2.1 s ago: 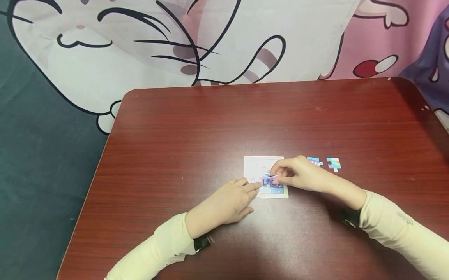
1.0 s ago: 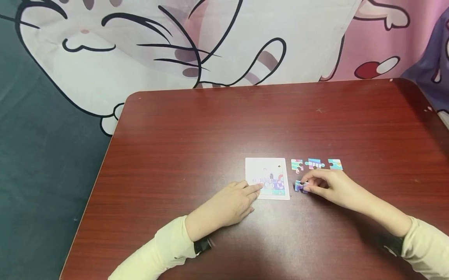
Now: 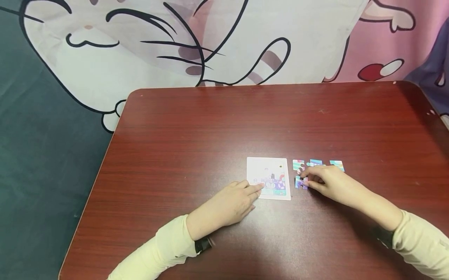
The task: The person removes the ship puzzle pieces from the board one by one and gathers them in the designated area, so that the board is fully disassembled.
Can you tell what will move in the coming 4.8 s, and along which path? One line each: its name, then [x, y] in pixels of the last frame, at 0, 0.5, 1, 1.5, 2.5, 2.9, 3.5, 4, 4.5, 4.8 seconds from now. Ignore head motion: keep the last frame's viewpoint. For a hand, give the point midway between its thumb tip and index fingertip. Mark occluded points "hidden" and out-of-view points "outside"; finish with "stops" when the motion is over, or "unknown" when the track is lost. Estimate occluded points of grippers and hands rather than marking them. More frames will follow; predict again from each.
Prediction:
left hand: [258, 201] [258, 200] [258, 200] [258, 201] [258, 202] [258, 202] [271, 206] stops
right hand: [304, 183] [304, 183] [300, 179] [291, 174] [267, 171] stops

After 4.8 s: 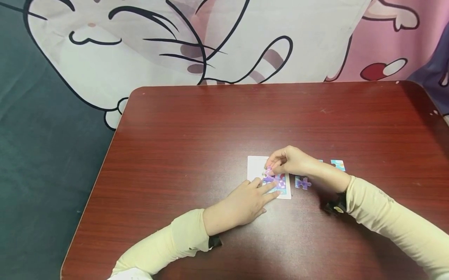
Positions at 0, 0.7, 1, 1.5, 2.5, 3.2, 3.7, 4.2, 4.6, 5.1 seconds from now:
pink and purple cross-shaped puzzle piece: [269, 175] [269, 175] [277, 174] [299, 179] [323, 185] [324, 184] [325, 184] [324, 183] [324, 184] [325, 190]
right hand: [270, 172] [268, 171] [277, 169] [299, 175] [323, 183] [324, 181] [324, 181] [324, 180] [321, 180] [311, 178]

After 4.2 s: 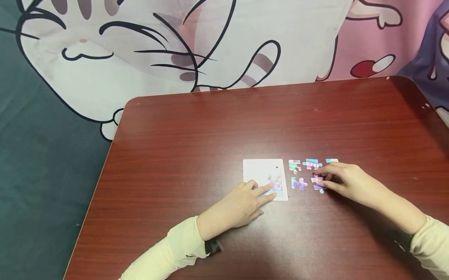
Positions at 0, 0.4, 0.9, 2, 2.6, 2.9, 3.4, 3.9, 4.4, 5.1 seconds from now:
pink and purple edge puzzle piece: [276, 180] [276, 180] [276, 180] [277, 179] [276, 179] [277, 179] [277, 179] [277, 176] [295, 177] [319, 177]
right hand: [319, 179] [315, 180] [305, 178] [277, 179] [278, 180] [279, 180] [279, 182] [281, 177] [299, 177] [325, 178]

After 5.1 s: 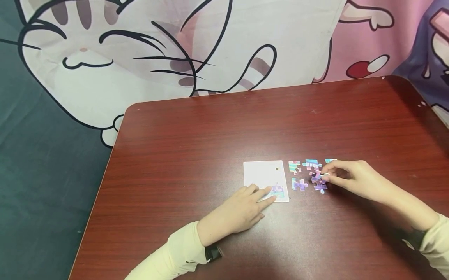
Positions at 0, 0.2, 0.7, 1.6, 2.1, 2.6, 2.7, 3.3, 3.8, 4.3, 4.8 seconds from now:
pink and purple edge puzzle piece: [318, 177] [327, 179] [337, 183] [340, 183] stops
left hand: [271, 208] [271, 208] [271, 208] [270, 209] [269, 211] [265, 218] stops
right hand: [324, 178] [331, 180] [342, 183] [345, 181] [346, 180] [347, 173] [346, 171] [313, 176] [279, 179] [263, 185] [254, 188]

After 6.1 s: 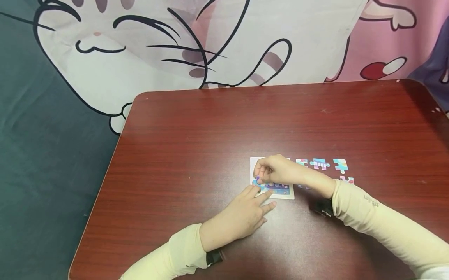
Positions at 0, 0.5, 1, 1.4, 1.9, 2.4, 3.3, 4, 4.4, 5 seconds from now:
blue and yellow corner puzzle piece: [258, 184] [265, 175] [282, 180] [296, 186] [311, 192] [310, 200] stops
right hand: [258, 182] [266, 172] [282, 176] [297, 182] [312, 190] [312, 198] [311, 197] [305, 192] [288, 185] [271, 184]

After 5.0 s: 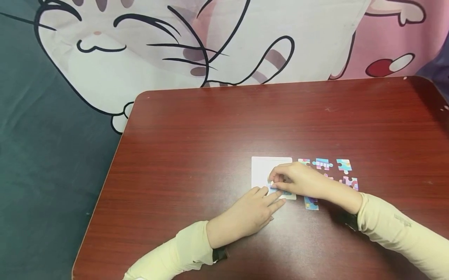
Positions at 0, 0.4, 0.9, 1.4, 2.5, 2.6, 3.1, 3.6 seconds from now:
blue edge puzzle piece with purple tabs: [274, 188] [272, 187] [272, 187] [272, 187] [289, 187] [296, 189] [316, 196] [332, 203]
right hand: [273, 185] [273, 187] [273, 189] [274, 187] [295, 186] [300, 187] [319, 194] [334, 200]

